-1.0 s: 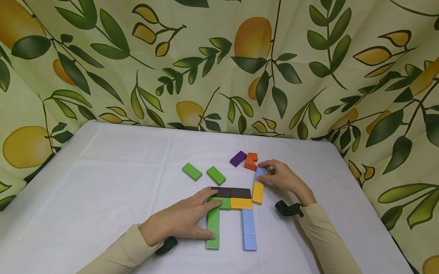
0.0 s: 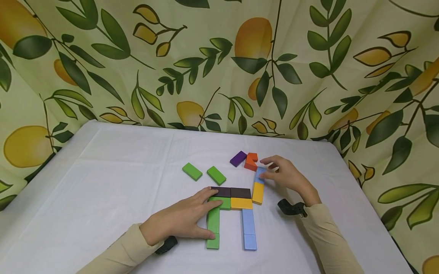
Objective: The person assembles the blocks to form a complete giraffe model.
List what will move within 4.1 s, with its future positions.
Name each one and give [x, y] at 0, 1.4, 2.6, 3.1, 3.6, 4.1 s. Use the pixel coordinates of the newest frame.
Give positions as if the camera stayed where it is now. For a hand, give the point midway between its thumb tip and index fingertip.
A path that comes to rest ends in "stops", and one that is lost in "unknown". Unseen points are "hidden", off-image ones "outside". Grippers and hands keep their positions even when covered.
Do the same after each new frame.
right hand: [263, 170] [232, 174] [219, 178] [221, 178] stops

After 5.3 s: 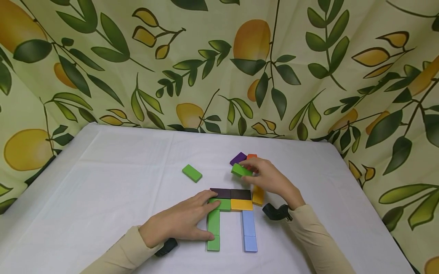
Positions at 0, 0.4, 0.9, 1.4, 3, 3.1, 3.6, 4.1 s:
green rectangular block: [241, 171] [247, 169] [257, 163] [264, 160] [268, 162] [269, 162] [266, 161] [262, 161]
right hand: [243, 173] [248, 171] [259, 164] [264, 159] [273, 160] [274, 160] [273, 159] [266, 160]

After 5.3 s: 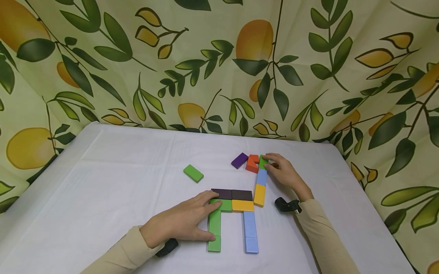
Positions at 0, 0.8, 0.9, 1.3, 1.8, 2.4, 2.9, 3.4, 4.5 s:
purple rectangular block: [239, 161] [239, 161] [239, 161] [239, 161] [239, 161] [240, 161] [239, 161] [235, 163] [243, 150]
right hand: [267, 162] [266, 158] [265, 158] [257, 157] [246, 158] [239, 161] [237, 165] [235, 165] [243, 153]

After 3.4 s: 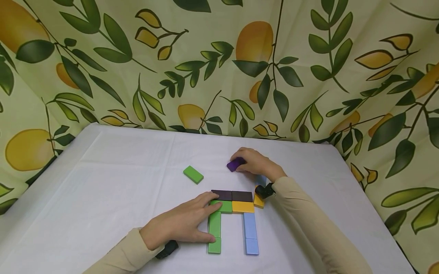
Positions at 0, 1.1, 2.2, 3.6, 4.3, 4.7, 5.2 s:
purple rectangular block: [235, 164] [243, 151] [260, 148] [268, 143] [266, 150] stops
right hand: [235, 166] [243, 154] [259, 150] [268, 143] [269, 146] stops

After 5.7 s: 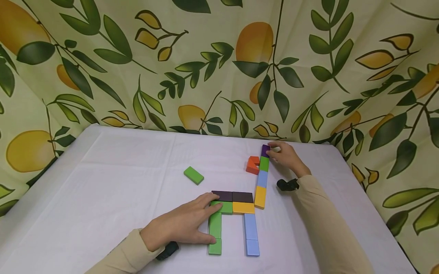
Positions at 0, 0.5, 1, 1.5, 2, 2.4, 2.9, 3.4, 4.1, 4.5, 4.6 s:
small red triangular block: [254, 160] [254, 160] [254, 160] [254, 160] [254, 160] [255, 155] [261, 153] [268, 149] [269, 143] stops
right hand: [270, 148] [267, 150] [260, 156] [257, 160] [254, 161] [255, 157] [261, 153] [267, 150] [270, 143] stops

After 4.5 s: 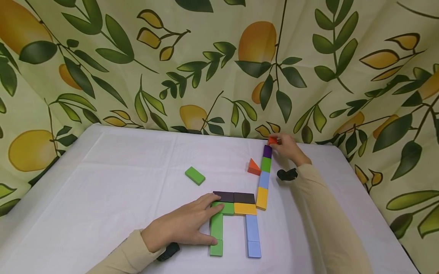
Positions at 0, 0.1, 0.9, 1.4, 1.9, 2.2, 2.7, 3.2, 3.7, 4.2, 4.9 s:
right hand: [273, 141] [273, 140] [271, 141] [273, 142] [272, 143] [271, 145] [269, 147] [266, 151] [259, 158] [253, 164] [250, 168]

